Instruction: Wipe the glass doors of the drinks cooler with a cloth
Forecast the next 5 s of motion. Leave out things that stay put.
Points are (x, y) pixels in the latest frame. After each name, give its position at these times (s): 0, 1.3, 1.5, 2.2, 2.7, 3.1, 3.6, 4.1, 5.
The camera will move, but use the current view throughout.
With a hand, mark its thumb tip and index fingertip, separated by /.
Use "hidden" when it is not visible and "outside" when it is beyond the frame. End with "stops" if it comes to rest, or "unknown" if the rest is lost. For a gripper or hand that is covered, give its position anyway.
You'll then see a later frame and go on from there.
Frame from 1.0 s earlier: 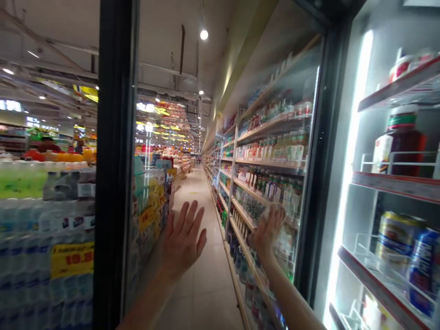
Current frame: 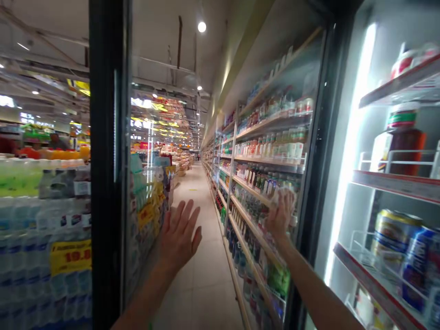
white cleaning cloth: (284, 202) (254, 185) (278, 181) (262, 184) (250, 185) (206, 188) (200, 175) (191, 210) (176, 203)
left hand: (199, 227)/(199, 208) (184, 212)/(176, 192) (183, 212)/(175, 193) (182, 212)/(175, 193) (183, 213)/(177, 193) (207, 192)/(209, 172) (206, 221)/(222, 208) (189, 210)/(201, 193) (176, 235)/(189, 217)
right hand: (268, 207)/(273, 193) (245, 194)/(250, 176) (254, 191)/(260, 174) (242, 195)/(245, 177) (241, 197)/(245, 176) (248, 199)/(251, 181) (246, 197)/(249, 180) stops

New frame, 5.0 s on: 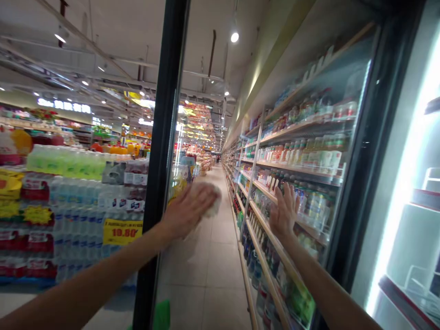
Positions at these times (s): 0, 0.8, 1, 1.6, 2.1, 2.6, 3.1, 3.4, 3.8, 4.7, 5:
white cleaning cloth: (207, 199) (258, 203) (250, 158) (232, 146) (224, 132) (266, 153) (217, 104) (202, 111) (212, 129) (280, 134) (270, 141)
left hand: (205, 228)/(218, 213) (258, 208)/(272, 197) (258, 191)/(269, 175) (236, 158)/(243, 138) (235, 146)/(238, 125) (260, 154)/(272, 139) (237, 129)/(238, 106) (219, 138)/(215, 115) (221, 142)/(221, 118) (222, 159)/(221, 133) (222, 159)/(219, 133)
right hand: (273, 205)/(277, 188) (285, 212)/(287, 193) (283, 211)/(286, 192) (278, 209)/(279, 193) (277, 208)/(277, 193) (277, 208)/(277, 193) (278, 209)/(278, 194) (277, 208)/(277, 194) (277, 208)/(276, 193) (274, 144)/(277, 125) (281, 151)/(279, 135)

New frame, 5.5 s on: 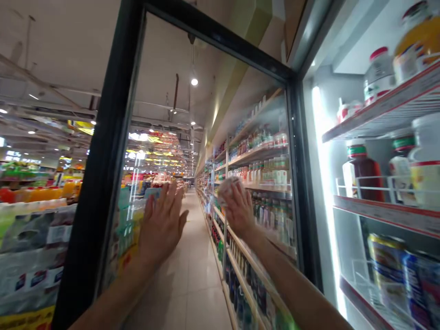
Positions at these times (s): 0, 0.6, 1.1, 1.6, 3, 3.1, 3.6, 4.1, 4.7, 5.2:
white cleaning cloth: (230, 192) (279, 209) (237, 224) (250, 235) (250, 171) (243, 170) (278, 143) (226, 151) (237, 160) (224, 177)
left hand: (187, 210)/(185, 188) (198, 231)/(196, 209) (206, 238)/(204, 217) (203, 238)/(201, 217) (185, 196)/(178, 172) (185, 194)/(179, 171) (178, 165)/(167, 141) (178, 167)/(167, 145) (177, 170)/(168, 148) (187, 191)/(180, 167)
right hand: (237, 200)/(233, 185) (263, 217)/(268, 201) (248, 233)/(245, 214) (250, 248)/(245, 231) (254, 180)/(250, 166) (251, 177)/(246, 165) (257, 148)/(257, 136) (225, 163)/(223, 148) (222, 173)/(225, 156) (226, 188)/(226, 170)

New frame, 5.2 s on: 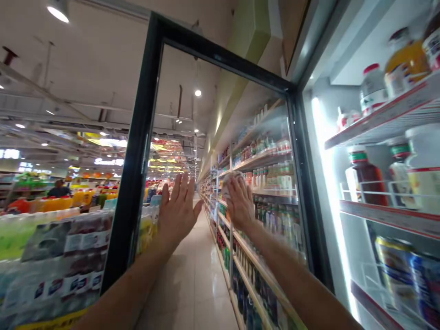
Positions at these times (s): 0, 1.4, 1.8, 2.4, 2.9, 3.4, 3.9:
white cleaning cloth: (233, 185) (156, 198) (167, 270) (265, 255) (236, 268) (252, 265) (287, 247)
left hand: (201, 199)/(194, 178) (154, 236)/(156, 211) (155, 271)/(159, 242) (171, 295)/(173, 273) (200, 287)/(201, 266) (209, 280)/(210, 260) (208, 280)/(207, 259)
right hand: (236, 195)/(234, 178) (169, 217)/(155, 205) (165, 292)/(149, 282) (242, 274)/(247, 252) (242, 280)/(240, 259) (253, 277)/(249, 259) (269, 261)/(273, 242)

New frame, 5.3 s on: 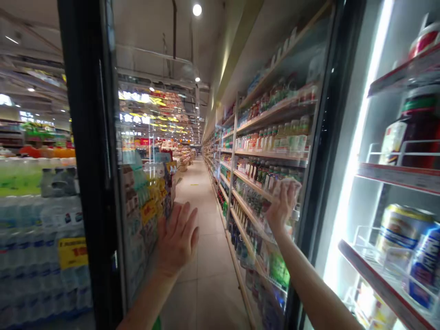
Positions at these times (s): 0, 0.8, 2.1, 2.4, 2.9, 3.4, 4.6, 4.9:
white cleaning cloth: (287, 192) (253, 180) (147, 142) (189, 118) (231, 130) (271, 141) (226, 131) (169, 78)
left hand: (197, 228)/(197, 212) (182, 229)/(180, 211) (128, 232)/(113, 206) (140, 184)/(122, 155) (178, 157)/(167, 128) (187, 150)/(173, 117) (237, 153)/(234, 128) (194, 101)/(194, 81)
right hand: (266, 204)/(267, 187) (240, 194)/(242, 177) (140, 182)/(125, 164) (174, 148)/(164, 127) (231, 142)/(229, 123) (269, 147)/(267, 133) (243, 146)/(246, 119) (245, 147)/(247, 125)

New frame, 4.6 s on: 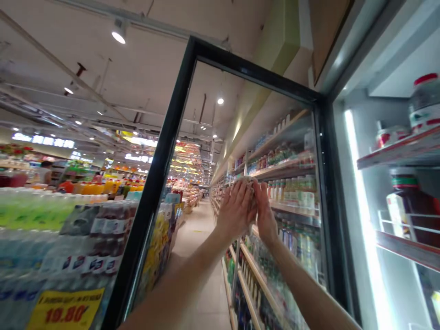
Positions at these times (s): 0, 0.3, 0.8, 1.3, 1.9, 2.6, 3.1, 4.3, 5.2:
white cleaning cloth: (245, 192) (210, 157) (239, 199) (193, 182) (225, 237) (245, 234) (245, 207) (183, 228) (244, 303)
left hand: (254, 211)/(252, 189) (225, 171)/(225, 158) (237, 209)/(246, 194) (205, 206)/(212, 187) (226, 254)/(239, 236) (244, 251)/(258, 235) (254, 240)/(263, 222) (193, 266)/(200, 243) (237, 308)/(255, 290)
right hand: (260, 206)/(262, 185) (260, 205)/(262, 187) (262, 206)/(260, 189) (258, 206)/(256, 191) (258, 206)/(258, 191) (272, 220)/(274, 203) (281, 222)/(286, 205) stops

